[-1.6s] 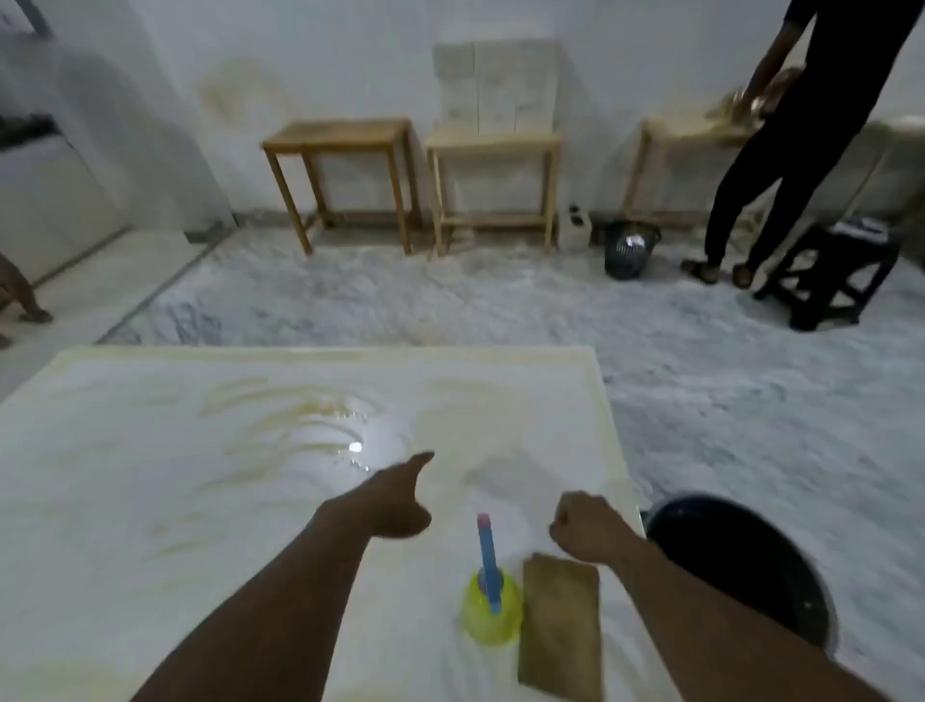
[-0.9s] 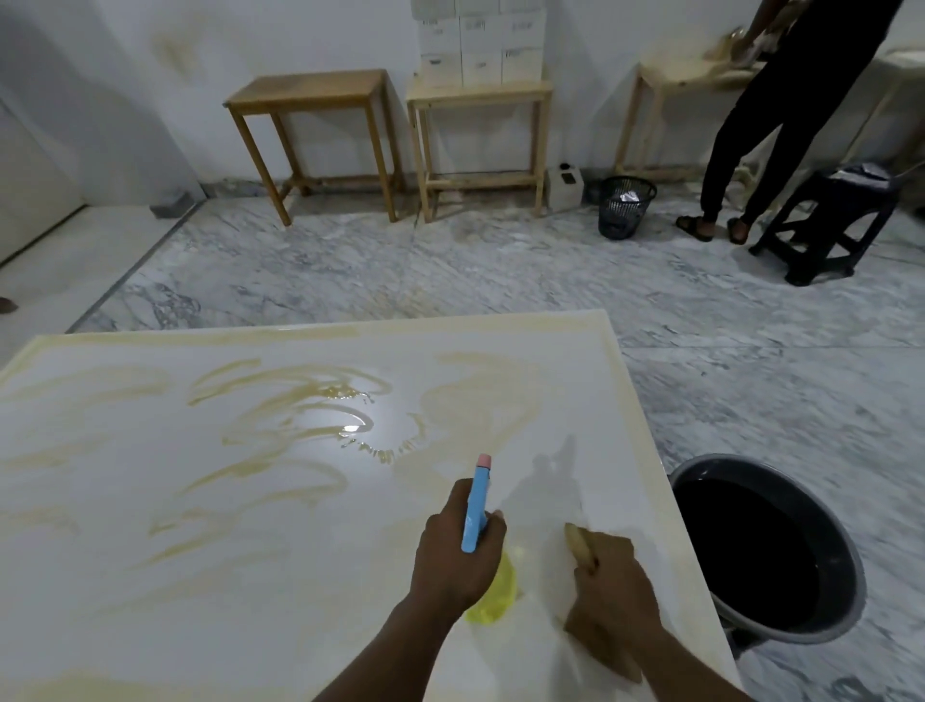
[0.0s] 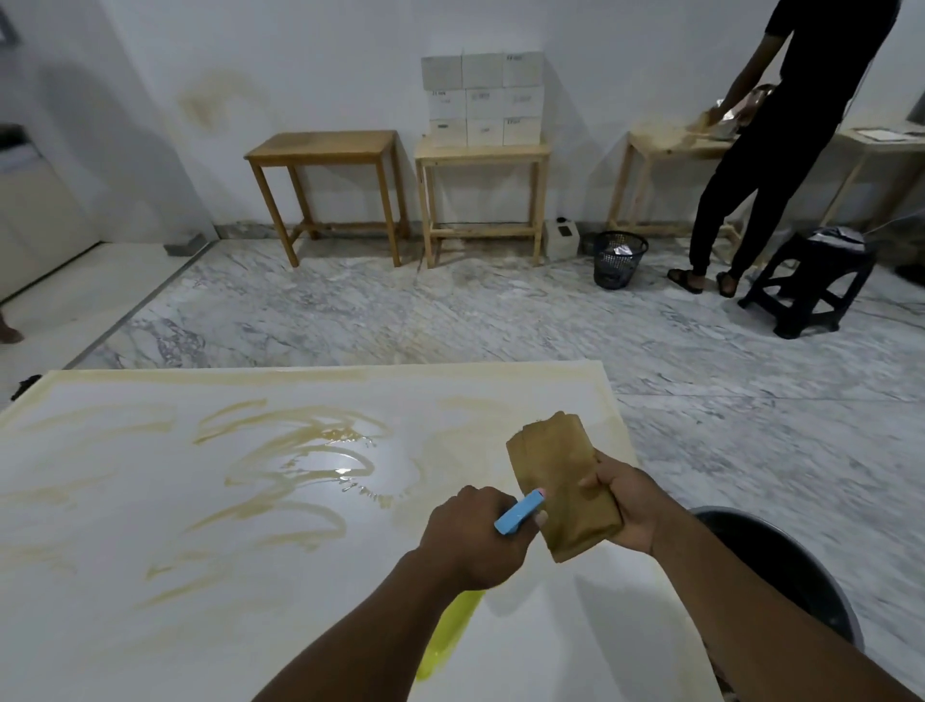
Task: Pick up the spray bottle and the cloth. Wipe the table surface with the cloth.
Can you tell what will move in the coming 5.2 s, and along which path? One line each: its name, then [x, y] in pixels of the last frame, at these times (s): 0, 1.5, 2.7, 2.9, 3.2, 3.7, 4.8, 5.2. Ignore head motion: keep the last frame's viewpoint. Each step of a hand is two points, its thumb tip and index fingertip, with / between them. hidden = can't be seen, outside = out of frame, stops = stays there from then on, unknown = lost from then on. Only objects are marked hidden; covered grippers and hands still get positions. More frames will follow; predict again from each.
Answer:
yellow spray bottle with blue trigger head: [462, 601] outside [385, 520] [363, 538] [272, 640] [183, 695] [271, 574] outside
folded brown cloth: [562, 485] [465, 578] [543, 400] [522, 428] [448, 551] [380, 614] [420, 479] [303, 696]
left hand: [544, 505]/[507, 538] [412, 586]/[404, 601] [423, 438]/[415, 459] [404, 455]/[398, 475] [324, 536]/[322, 553] [254, 569]/[246, 583] [325, 488]/[321, 504] outside
right hand: [582, 482]/[565, 458] [441, 616]/[427, 589] [532, 414]/[531, 394] [510, 445]/[511, 423] [436, 591]/[434, 552] [411, 588]/[395, 599] [412, 510]/[407, 479] [300, 701]/[313, 657]

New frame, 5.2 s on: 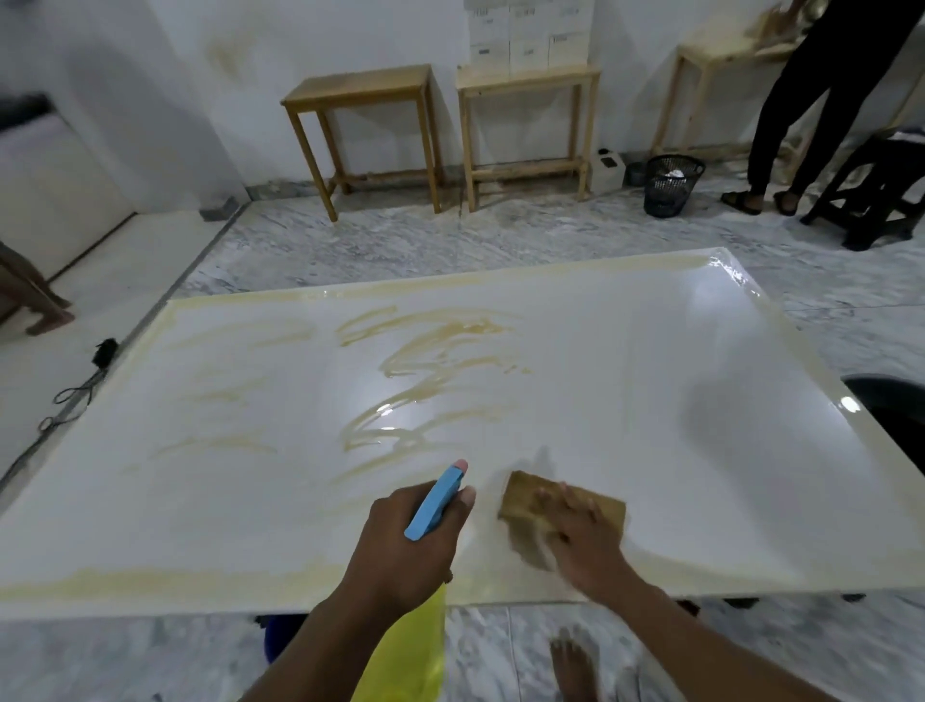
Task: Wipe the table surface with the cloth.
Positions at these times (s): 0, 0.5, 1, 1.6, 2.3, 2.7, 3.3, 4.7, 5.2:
yellow spray bottle with blue trigger head: [412, 615] [490, 440] [541, 368] [468, 551] [575, 355] [557, 373] [366, 580] [362, 423] [224, 550]
folded brown cloth: [561, 511] [658, 334] [666, 292] [584, 521] [719, 256] [705, 353] [560, 539] [513, 382] [424, 525]
left hand: [472, 487]/[467, 502] [537, 359]/[529, 378] [578, 315]/[561, 345] [534, 454]/[526, 465] [625, 300]/[617, 311] [604, 316]/[588, 340] [455, 465]/[447, 477] [409, 350]/[409, 368] [310, 437]/[310, 449]
right hand: [548, 521]/[536, 496] [664, 322]/[659, 331] [651, 304]/[644, 288] [568, 547]/[549, 509] [725, 266]/[720, 273] [693, 376]/[678, 360] [582, 520]/[564, 521] [505, 409]/[493, 393] [433, 524]/[427, 521]

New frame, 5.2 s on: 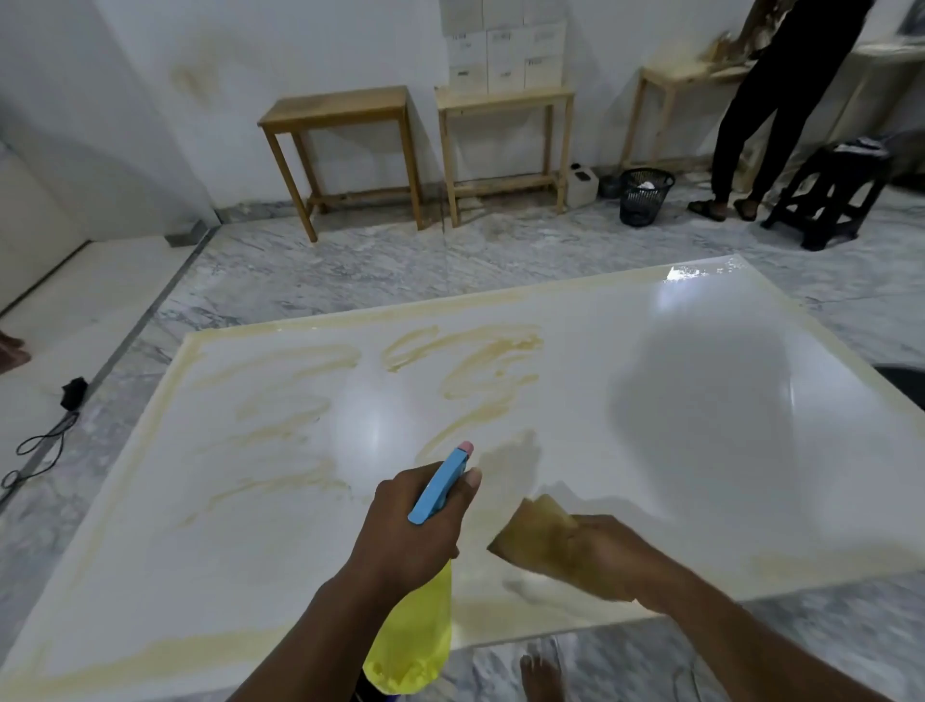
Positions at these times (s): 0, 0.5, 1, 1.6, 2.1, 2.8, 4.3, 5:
yellow spray bottle with blue trigger head: [418, 596] [431, 413] [425, 411] [337, 680] [360, 487] [360, 435] [319, 409] [205, 612]
folded brown cloth: [554, 547] [551, 286] [527, 327] [483, 554] [505, 379] [487, 341] [422, 313] [416, 492]
left hand: [477, 469]/[477, 481] [469, 335]/[463, 355] [457, 346]/[449, 370] [401, 540]/[398, 557] [404, 397]/[403, 411] [393, 378]/[387, 403] [347, 351]/[345, 383] [267, 500]/[267, 526]
right hand: [567, 545]/[552, 543] [552, 282]/[549, 289] [523, 351]/[511, 342] [486, 577]/[469, 564] [507, 370]/[500, 373] [472, 357]/[469, 339] [422, 323]/[416, 312] [394, 533]/[396, 498]

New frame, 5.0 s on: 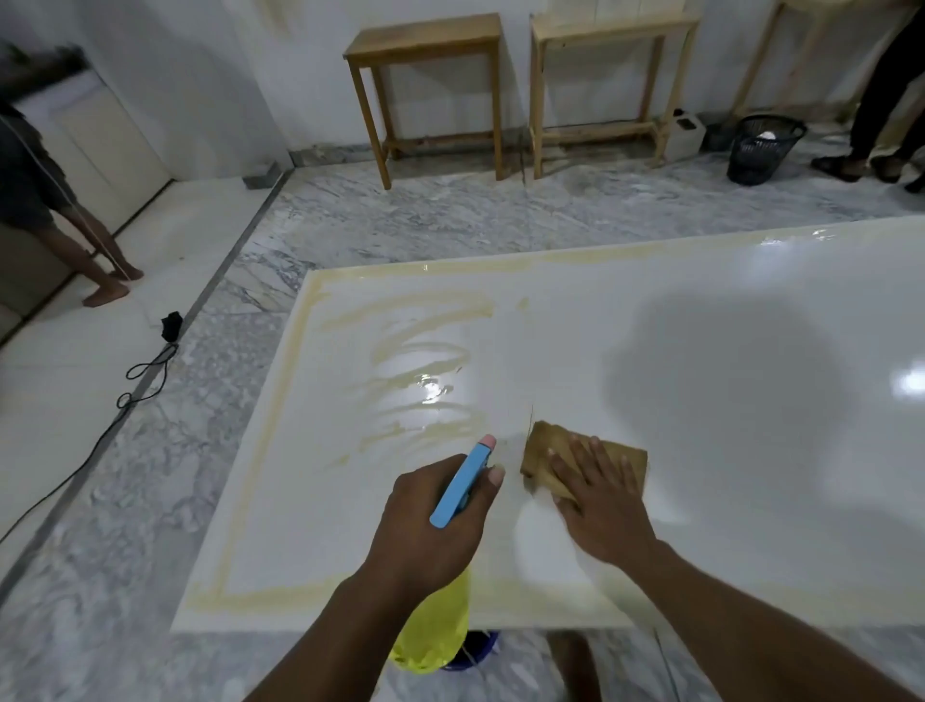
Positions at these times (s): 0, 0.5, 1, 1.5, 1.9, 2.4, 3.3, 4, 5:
yellow spray bottle with blue trigger head: [439, 582] [405, 578] [415, 399] [402, 450] outside [309, 566] [335, 426] outside [303, 402]
folded brown cloth: [582, 463] [584, 456] [513, 259] [524, 365] [508, 556] [500, 451] [467, 338] [426, 537] [418, 295]
left hand: [499, 465]/[481, 491] [472, 449]/[466, 464] [452, 321]/[444, 346] [443, 363]/[436, 381] [376, 550]/[374, 564] [375, 435]/[377, 456] [376, 341]/[368, 371] [253, 596]/[261, 602] [332, 330]/[327, 365]
right hand: [562, 505]/[555, 467] [592, 428]/[573, 441] [524, 266]/[517, 266] [509, 394]/[502, 362] [488, 586]/[474, 545] [499, 434]/[492, 441] [463, 366]/[452, 341] [436, 537]/[433, 547] [412, 318]/[403, 304]

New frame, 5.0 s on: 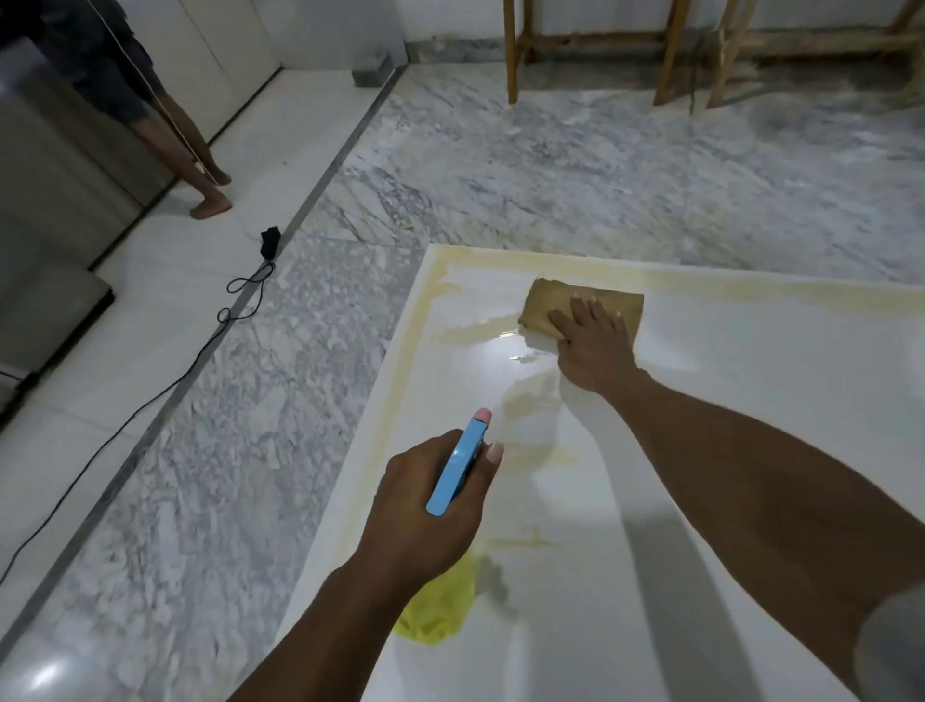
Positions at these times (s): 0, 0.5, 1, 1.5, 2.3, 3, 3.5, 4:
yellow spray bottle with blue trigger head: [441, 557] outside outside [233, 611] [249, 603] outside [146, 526] [177, 486]
folded brown cloth: [581, 314] [560, 578] outside [502, 293] [502, 431] outside [456, 267] [470, 352]
left hand: [497, 440]/[474, 476] [414, 684]/[388, 691] outside [318, 487]/[317, 509] [318, 490]/[310, 515] outside [211, 416]/[215, 446] [237, 395]/[227, 426]
right hand: [568, 348]/[555, 320] [543, 638]/[528, 560] outside [525, 314]/[510, 314] [483, 465]/[480, 428] outside [477, 288]/[459, 275] [469, 382]/[449, 351]

